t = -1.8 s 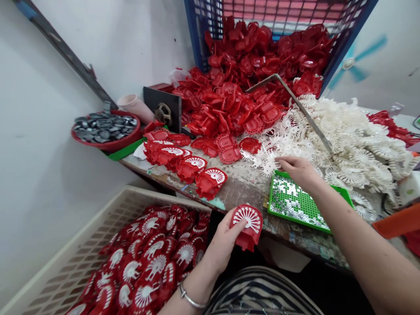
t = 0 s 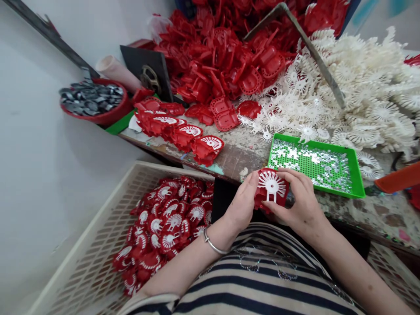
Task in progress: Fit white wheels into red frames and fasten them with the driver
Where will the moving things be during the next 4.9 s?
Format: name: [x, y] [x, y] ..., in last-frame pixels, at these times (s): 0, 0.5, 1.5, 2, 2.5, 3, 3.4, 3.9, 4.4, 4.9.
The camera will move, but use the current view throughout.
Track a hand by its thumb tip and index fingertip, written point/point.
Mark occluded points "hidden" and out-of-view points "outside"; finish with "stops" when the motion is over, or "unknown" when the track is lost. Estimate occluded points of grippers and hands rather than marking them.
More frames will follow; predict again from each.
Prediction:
red plastic frame: [270, 192] [269, 191] [266, 193] [275, 201] [282, 205] [279, 203] [279, 202] [277, 201] [285, 205] [290, 189]
white plastic wheel: [271, 185] [270, 187] [266, 188] [275, 197] [283, 201] [280, 200] [280, 200] [278, 199] [285, 202] [290, 184]
orange electric driver: [399, 179] [399, 179] [399, 179] outside outside outside [383, 103] [373, 102] [387, 95] [380, 130]
left hand: [257, 170]/[269, 172] [268, 181]/[270, 174] [267, 184]/[265, 177] [278, 192]/[276, 185] [287, 195]/[283, 190] [281, 194]/[279, 188] [280, 193]/[280, 189] [280, 193]/[279, 189] [287, 197]/[292, 193] [293, 178]/[291, 175]
right hand: [266, 197]/[275, 175] [264, 199]/[273, 177] [327, 196]/[354, 167] [403, 157]/[418, 161] [383, 152]/[393, 153] [353, 125]/[360, 125] [334, 115]/[339, 117] [329, 114]/[335, 116] [340, 105]/[346, 109] [356, 114]/[370, 111]

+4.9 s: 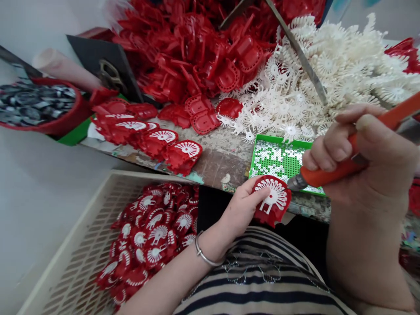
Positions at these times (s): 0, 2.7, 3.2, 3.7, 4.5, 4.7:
orange electric driver: [362, 146] hidden hidden outside stops
red plastic frame: [184, 155] [184, 155] [185, 152] [239, 169] [244, 193] [241, 194]
left hand: [274, 189]/[274, 183] [153, 204]/[144, 195] [190, 155]/[168, 139] [240, 190]/[201, 159] [240, 187]/[238, 172] [238, 187]/[237, 174]

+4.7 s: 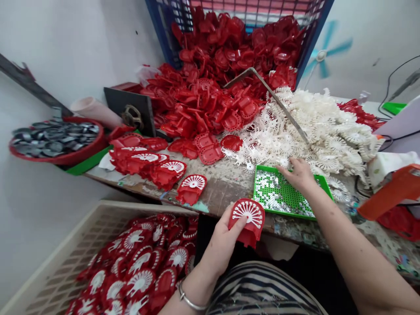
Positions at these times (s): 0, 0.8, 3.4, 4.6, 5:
orange electric driver: [391, 193] [391, 193] [386, 183] [310, 139] [308, 141]
red plastic frame: [247, 221] [256, 227] [259, 234] [255, 229] [257, 227]
left hand: [246, 213]/[242, 201] [248, 209]/[256, 206] [260, 223]/[258, 216] [252, 217]/[252, 212] [256, 215]/[256, 211]
right hand: [274, 164]/[285, 159] [266, 232]/[258, 205] [349, 185]/[366, 186] [283, 147]/[288, 146] [281, 148]/[286, 148]

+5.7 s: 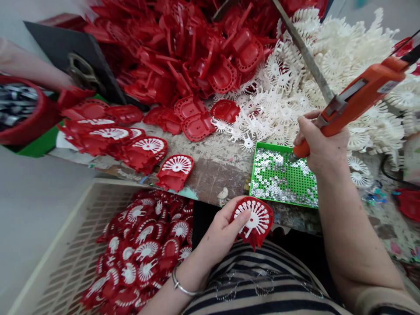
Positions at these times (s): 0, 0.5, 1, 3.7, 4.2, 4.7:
orange electric driver: [349, 104] [360, 168] [369, 170] hidden hidden hidden
red plastic frame: [253, 220] [263, 217] [271, 236] hidden hidden hidden
white plastic wheel: [254, 217] [264, 211] [271, 229] hidden hidden hidden
red plastic frame: [175, 172] [175, 172] [175, 172] [175, 171] [189, 173] [199, 185]
left hand: [251, 209]/[252, 201] [262, 206]/[261, 195] [270, 222]/[271, 209] [168, 181]/[155, 171] [189, 173]/[177, 162] [199, 185]/[188, 169]
right hand: [299, 117]/[306, 118] [350, 158]/[372, 144] unknown

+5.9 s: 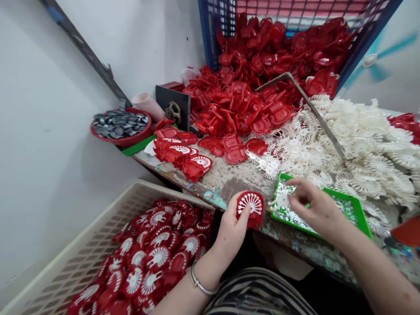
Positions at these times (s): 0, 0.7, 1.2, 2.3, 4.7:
orange electric driver: [407, 232] [407, 232] [407, 232] [407, 232] outside
red plastic frame: [249, 209] [273, 240] [271, 249] [269, 234] [279, 243]
white plastic wheel: [283, 199] [273, 232] [277, 245] [269, 231] [280, 238]
left hand: [249, 204]/[247, 193] [277, 230]/[276, 220] [277, 239]/[275, 225] [269, 220]/[267, 214] [281, 231]/[277, 222]
right hand: [286, 196]/[282, 188] [273, 233]/[281, 228] [277, 233]/[278, 238] [268, 239]/[272, 214] [383, 199]/[409, 207]

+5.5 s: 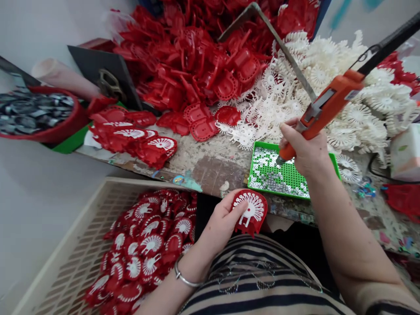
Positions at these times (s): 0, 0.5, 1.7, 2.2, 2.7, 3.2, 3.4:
orange electric driver: [322, 112] [298, 112] [271, 122] hidden hidden hidden hidden
red plastic frame: [249, 211] [250, 207] [259, 211] [267, 216] [268, 222] [260, 213] [262, 214]
white plastic wheel: [250, 207] [250, 204] [259, 208] [267, 213] [269, 218] [260, 207] [262, 209]
left hand: [250, 200]/[250, 194] [250, 196]/[251, 191] [258, 205]/[265, 196] [268, 211]/[277, 201] [267, 218]/[278, 206] [260, 202]/[262, 193] [263, 201]/[263, 194]
right hand: [281, 126]/[287, 126] [270, 128]/[277, 128] [285, 120]/[295, 121] [287, 145]/[300, 139] [290, 156]/[305, 149] [299, 167]/[315, 164] [294, 177]/[309, 171]

